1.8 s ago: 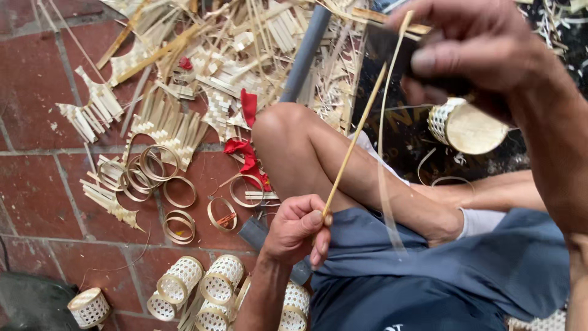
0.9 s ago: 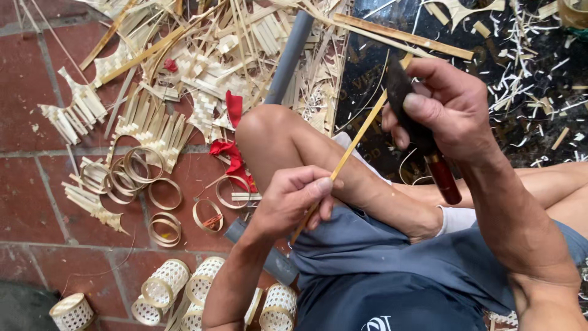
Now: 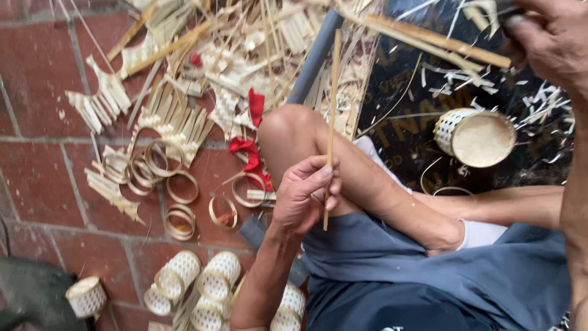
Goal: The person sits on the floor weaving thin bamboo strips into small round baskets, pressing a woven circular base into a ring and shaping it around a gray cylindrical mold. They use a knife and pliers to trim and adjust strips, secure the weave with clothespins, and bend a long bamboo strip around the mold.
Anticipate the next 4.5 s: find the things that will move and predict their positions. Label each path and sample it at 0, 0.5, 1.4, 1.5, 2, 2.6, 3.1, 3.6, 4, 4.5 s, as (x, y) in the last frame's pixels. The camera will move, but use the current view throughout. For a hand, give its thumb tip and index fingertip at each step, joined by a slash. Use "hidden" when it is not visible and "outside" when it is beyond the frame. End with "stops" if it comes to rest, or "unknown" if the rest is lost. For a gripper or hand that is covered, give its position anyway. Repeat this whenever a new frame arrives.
thin bamboo strip: (332, 129) (515, 73) outside outside (514, 291) (478, 255) (485, 300) (487, 253) (486, 217) (459, 271)
red-handled knife: (507, 15) (583, 118) stops
gray pipe mold: (316, 57) (316, 57) (471, 146) (486, 155) (454, 213) (484, 207) (477, 281) (486, 228) (496, 216) (463, 268)
left hand: (327, 167)/(338, 161) (407, 93)/(408, 91) (456, 179)/(457, 129) (457, 188)/(458, 146) (433, 218)/(463, 224) (467, 218)/(470, 220) (461, 265)/(499, 295) (461, 256)/(481, 228) (477, 236)/(488, 194) (435, 268)/(441, 267)
right hand: (514, 31)/(503, 11) (529, 63)/(511, 71) outside outside outside (496, 301)/(508, 285) (574, 293)/(536, 283) outside (503, 240)/(496, 240) (486, 307)/(511, 263)

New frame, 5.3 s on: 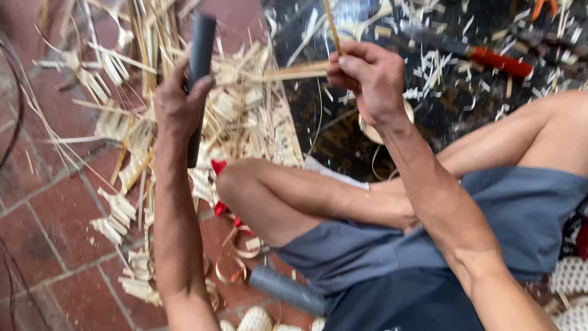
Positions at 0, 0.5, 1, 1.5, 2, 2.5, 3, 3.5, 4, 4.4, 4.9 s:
thin bamboo strip: (334, 39) (317, 100) (315, 146) outside (413, 178) (316, 158) (347, 166) (313, 177) (311, 197) (308, 201) (309, 207)
gray pipe mold: (198, 87) (228, 103) (261, 121) stops
dark pliers: (551, 48) (551, 48) (551, 48) (551, 48) (551, 48) (551, 48) (554, 34) (396, 184) (390, 215) (384, 221) (385, 231)
left hand: (213, 88)/(198, 67) (283, 115)/(261, 83) (313, 151)/(309, 115) (272, 153)/(266, 152) (343, 92)/(361, 81) (292, 152)/(304, 136) (345, 169)/(349, 155) (357, 181)/(359, 175) (357, 218)/(352, 214) (349, 218)/(345, 218) (347, 227)/(343, 227)
right hand: (346, 58)/(341, 50) (356, 113)/(355, 121) (338, 145)/(336, 137) outside (365, 61)/(383, 32) (539, 31)/(557, 10) (532, 71)/(535, 49) (413, 197)/(412, 188) (417, 244)/(421, 243) (400, 234)/(398, 231) (399, 246)/(391, 241)

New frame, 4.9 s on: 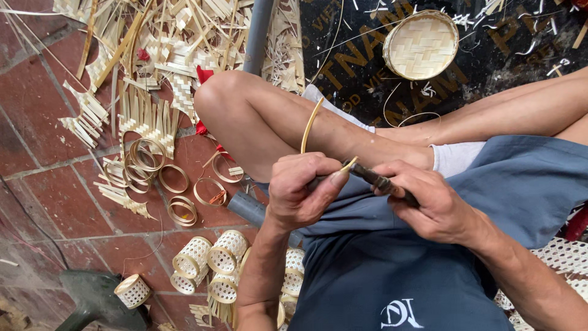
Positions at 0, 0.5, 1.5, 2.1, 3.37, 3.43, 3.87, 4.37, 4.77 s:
thin bamboo strip: (304, 143) (307, 146) (350, 176) (290, 120) (284, 119) (284, 121) (294, 116) (254, 105) (340, 94)
dark pliers: (384, 184) (383, 187) (454, 185) (397, 145) (376, 157) (371, 160) (374, 157) hidden hidden
left hand: (345, 173)/(340, 173) (350, 181)/(342, 177) (263, 99)/(281, 87) (350, 135)/(352, 130) (337, 144)/(335, 143) (336, 147)/(333, 145) (337, 150)/(333, 148) (162, 96)/(187, 83) (243, 56)/(258, 38)
right hand: (395, 202)/(388, 196) (396, 214)/(392, 209) (447, 192)/(451, 184) (403, 166)/(406, 149) (391, 190)/(392, 186) (389, 189)/(392, 186) (394, 182)/(389, 170) outside outside

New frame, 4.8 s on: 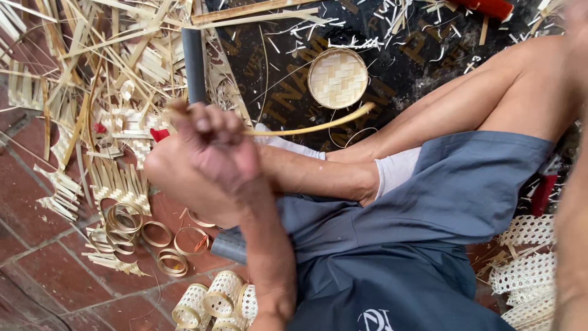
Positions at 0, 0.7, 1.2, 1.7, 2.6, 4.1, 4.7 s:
thin bamboo strip: (271, 133) (371, 108) (340, 52) (342, 52) (341, 55) hidden hidden
left hand: (171, 123)/(181, 105) (269, 152)/(280, 144) (328, 126)/(334, 111) (340, 111)/(344, 101) (339, 111)/(337, 108) (337, 117)/(337, 107) (337, 107)/(334, 99)
right hand: (477, 48)/(483, 19) (476, 127)/(451, 119) (364, 120)/(364, 110) (364, 122)/(356, 109) (349, 104)/(350, 94) (366, 113)/(361, 106) (352, 104)/(360, 102)

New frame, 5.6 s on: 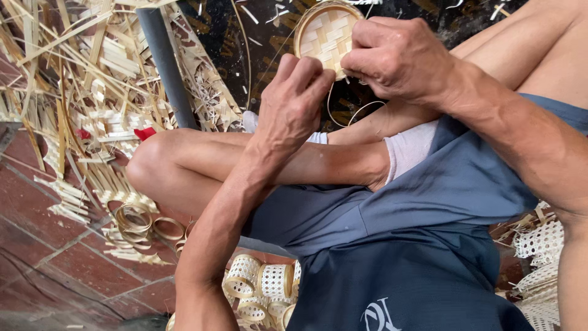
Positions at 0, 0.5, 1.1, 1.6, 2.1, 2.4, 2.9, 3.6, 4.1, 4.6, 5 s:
left hand: (325, 88)/(333, 71) (341, 75)/(341, 61) (336, 75)/(339, 62) (334, 73)/(337, 62) (337, 73)/(339, 64) (336, 79)/(341, 68) (339, 84)/(341, 72) (334, 94)/(344, 74) (332, 88)/(344, 68) (345, 82)/(349, 67) (321, 74)/(317, 55)
right hand: (355, 67)/(353, 65) (354, 67)/(362, 48) (352, 62)/(367, 55) (353, 48)/(352, 47) (354, 44)/(358, 43) (350, 44)/(355, 43) (348, 42)/(350, 41) (355, 59)/(356, 55) (357, 51)/(350, 50) (357, 61)/(360, 56) (379, 23)/(383, 12)

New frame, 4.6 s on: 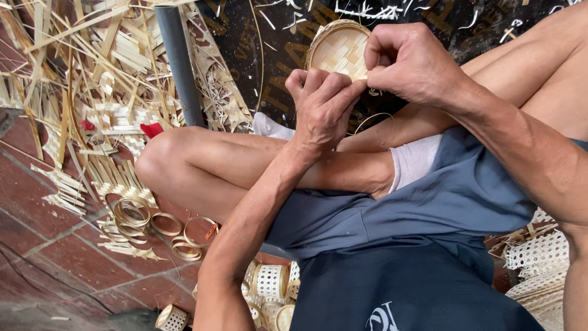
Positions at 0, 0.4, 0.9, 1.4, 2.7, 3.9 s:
small woven bamboo basket: (341, 53) (343, 52) (349, 48) (350, 31) (353, 59) (344, 71)
left hand: (359, 94)/(364, 81) (336, 86)/(334, 68) (318, 59)/(316, 48) (316, 71)/(309, 44) (333, 73)/(313, 53) (316, 52)/(322, 26)
right hand: (370, 74)/(374, 70) (395, 40)/(400, 31) (372, 50)/(388, 37) (393, 54)/(398, 47) (369, 25)/(367, 10) unknown

